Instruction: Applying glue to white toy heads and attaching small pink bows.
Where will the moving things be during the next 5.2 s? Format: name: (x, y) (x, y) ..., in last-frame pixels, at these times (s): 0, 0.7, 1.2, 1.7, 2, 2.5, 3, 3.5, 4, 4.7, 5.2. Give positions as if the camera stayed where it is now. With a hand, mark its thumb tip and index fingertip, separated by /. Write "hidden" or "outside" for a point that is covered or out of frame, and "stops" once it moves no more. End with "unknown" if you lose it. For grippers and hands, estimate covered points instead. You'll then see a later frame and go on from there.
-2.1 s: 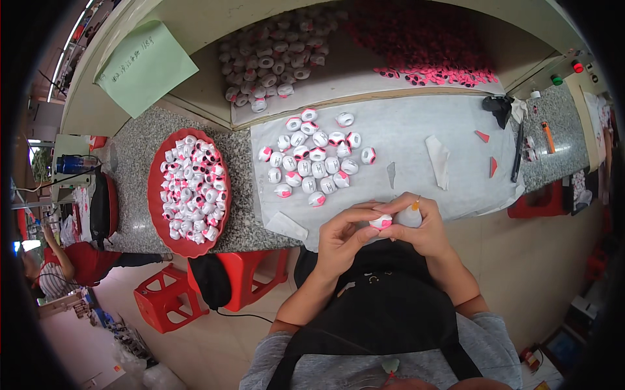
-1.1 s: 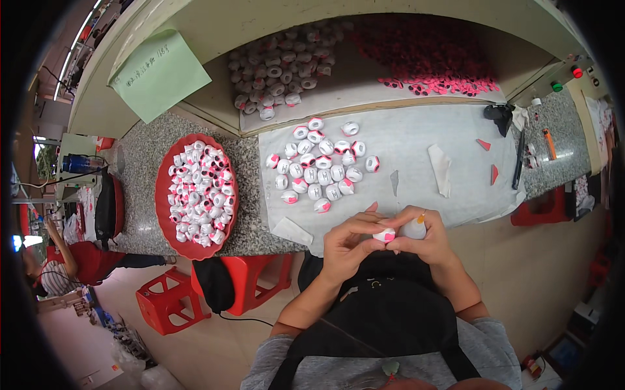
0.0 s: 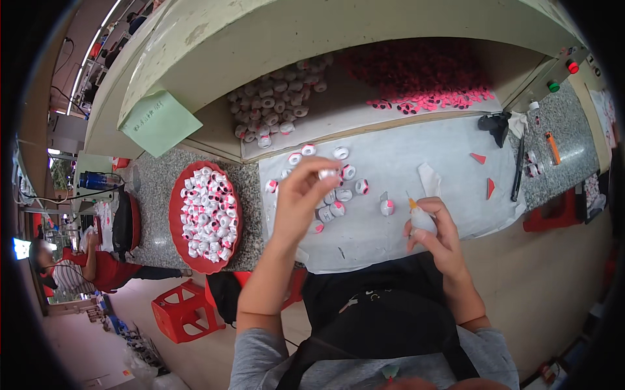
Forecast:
glue bottle with orange nozzle: (422, 221) (406, 268) (403, 273) (403, 272) (401, 273) (403, 272) (400, 274) (403, 262) (378, 96) (401, 226) (404, 230)
white and pink toy head: (330, 176) (348, 236) (353, 237) (352, 238) (354, 238) (354, 238) (355, 239) (347, 233) (319, 227) (355, 228) (362, 235)
left hand: (335, 182)/(333, 158) (353, 246)/(344, 223) (357, 247)/(348, 225) stops
right hand: (420, 231)/(419, 212) (388, 282)/(416, 260) (383, 286)/(407, 265) (385, 286)/(412, 265) (384, 286)/(410, 266) (384, 284)/(408, 264) (380, 285)/(404, 266) (387, 276)/(410, 254) (376, 105)/(382, 88) (374, 239)/(379, 234) (376, 239)/(382, 235)

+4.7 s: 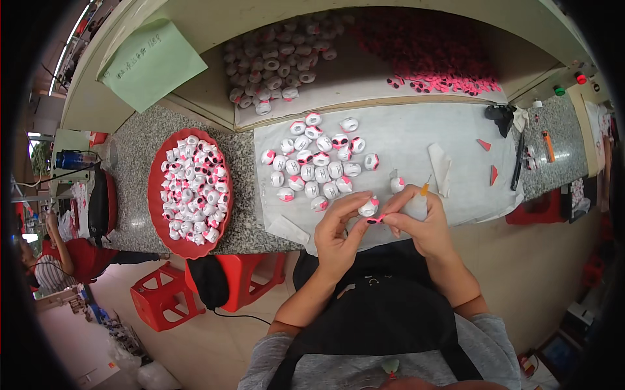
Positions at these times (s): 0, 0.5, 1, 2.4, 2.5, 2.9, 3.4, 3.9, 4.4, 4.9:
glue bottle with orange nozzle: (417, 206) (418, 210) (409, 220) (425, 202) (438, 198) (441, 205) (440, 207) (428, 251) stops
white and pink toy head: (368, 207) (377, 214) (377, 223) (373, 199) (369, 187) stops
white and pink toy head: hidden hidden hidden hidden hidden hidden (360, 196) (367, 212) stops
left hand: (366, 220)/(361, 200) (376, 228)/(371, 208) (370, 234)/(370, 215) (372, 211)/(379, 190) (365, 192)/(375, 170) (304, 80)/(310, 66) (363, 209)/(360, 187) (370, 226)/(360, 200) (373, 228)/(364, 202) unknown
right hand: (388, 219)/(393, 214) (389, 219)/(394, 215) (382, 235)/(377, 212) (401, 207)/(398, 185) (417, 201)/(414, 179) (418, 212)/(419, 189) (435, 217)/(440, 202) (403, 267)/(437, 245) stops

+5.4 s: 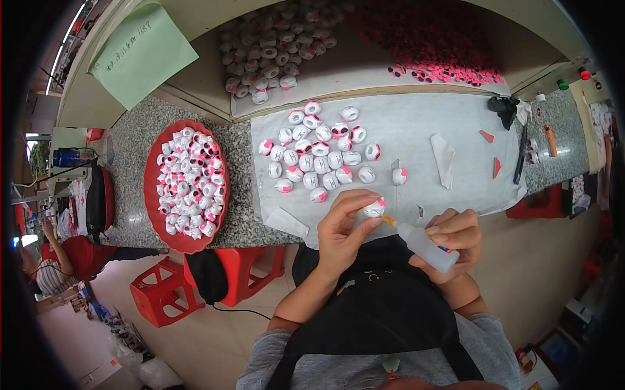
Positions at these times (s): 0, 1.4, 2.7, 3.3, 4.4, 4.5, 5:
glue bottle with orange nozzle: (428, 247) (438, 146) (410, 210) (412, 213) (413, 201) (424, 193) (443, 195)
white and pink toy head: (374, 208) (348, 192) (379, 216) (381, 219) (376, 202) (343, 180) (330, 141)
small pink and black bow: hidden (395, 148) (375, 223) hidden hidden hidden hidden
left hand: (378, 222)/(374, 198) (353, 207)/(341, 180) (373, 229)/(373, 209) (376, 230)/(377, 213) (372, 215)/(370, 195) (352, 192)/(351, 170) (303, 54)/(310, 40)
right hand: (404, 266)/(437, 240) (405, 148)/(408, 146) (385, 228)/(378, 204) (386, 229)/(383, 210) (391, 211)/(386, 192) (401, 201)/(396, 179) (421, 202)/(419, 182)

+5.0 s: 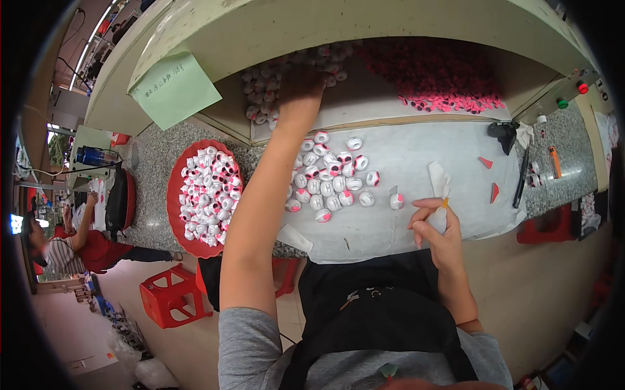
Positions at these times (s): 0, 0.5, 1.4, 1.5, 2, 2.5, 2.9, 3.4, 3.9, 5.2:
glue bottle with orange nozzle: (438, 218) (432, 219) (410, 262) (411, 262) (413, 264) (410, 264) (410, 264) (437, 138) (410, 103) (415, 233)
white and pink toy head: hidden (357, 209) (362, 225) (363, 225) (363, 226) (365, 228) (364, 225) (330, 211) (337, 215) (375, 229)
left hand: (318, 85)/(324, 73) (358, 218)/(358, 198) (364, 236)/(355, 210) (365, 237)/(356, 210) (365, 238)/(356, 212) (370, 241)/(363, 217) (368, 237)/(365, 216) (337, 224)/(323, 200) (343, 227)/(331, 204) (375, 242)/(374, 225)
right hand: (418, 224)/(417, 206) (428, 230)/(430, 210) (391, 275)/(416, 253) (391, 275)/(416, 252) (393, 277)/(420, 258) (391, 278)/(416, 257) (391, 277)/(414, 257) (423, 143)/(430, 134) (407, 105)/(407, 95) (386, 239)/(392, 231)

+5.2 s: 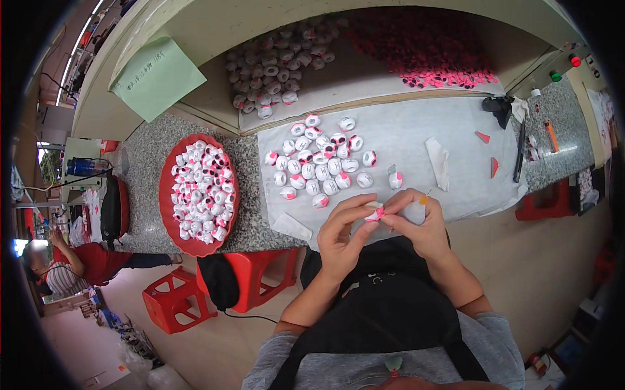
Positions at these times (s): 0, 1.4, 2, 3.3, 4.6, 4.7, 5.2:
glue bottle with orange nozzle: (415, 213) (407, 219) (417, 202) (434, 229) (417, 252) stops
white and pink toy head: (373, 212) (377, 224) hidden (311, 164) stops
white and pink toy head: (289, 97) (289, 97) (288, 97) (360, 204) (368, 210) stops
left hand: (375, 225)/(372, 208) (373, 231)/(372, 212) (291, 107)/(284, 89) (359, 214)/(352, 192) (367, 223)/(360, 198) (370, 225)/(362, 199) (373, 223)/(367, 200)
right hand: (385, 222)/(391, 212) (382, 231)/(379, 214) (391, 212)/(392, 179) (417, 244)/(446, 220) (393, 268)/(424, 245) (394, 268)/(425, 244) (393, 265)/(422, 241)

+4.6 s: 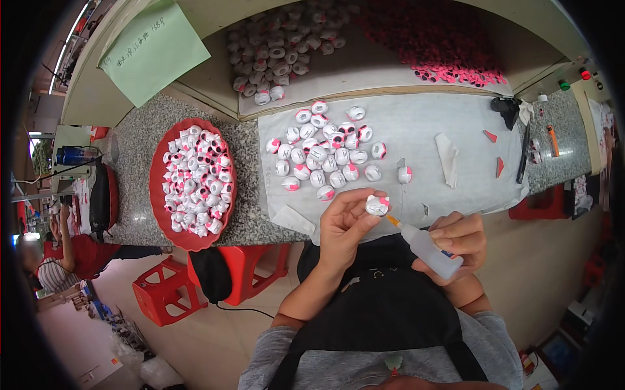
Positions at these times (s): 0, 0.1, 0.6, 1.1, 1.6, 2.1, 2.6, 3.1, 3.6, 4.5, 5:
glue bottle with orange nozzle: (431, 251) (431, 250) (431, 247) (438, 124) (387, 48) (433, 157) (428, 200) (421, 205) (415, 212) (416, 214) (417, 205)
white and pink toy head: (378, 205) (378, 205) (379, 203) (335, 190) (345, 186) (355, 190) (377, 198) (379, 205) (383, 215) (384, 215) (385, 210)
small pink and black bow: hidden hidden hidden hidden hidden (398, 166) (385, 213) (378, 213) hidden hidden hidden
left hand: (377, 219)/(370, 191) (379, 221)/(371, 192) (381, 219)/(377, 194) (338, 202)/(325, 178) (349, 198)/(336, 172) (357, 201)/(345, 177) (374, 211)/(367, 190) (378, 218)/(373, 200) (375, 225)/(373, 207) (378, 227)/(376, 207) (376, 221)/(376, 201)
right hand: (404, 267)/(440, 244) (405, 266)/(440, 244) (405, 263)/(437, 240) (424, 134)/(431, 118) (395, 50)/(384, 35) (406, 169)/(406, 160) (397, 215)/(403, 207) (390, 213)/(397, 204) (387, 228)/(384, 206) (389, 224)/(384, 208) (391, 219)/(386, 203)

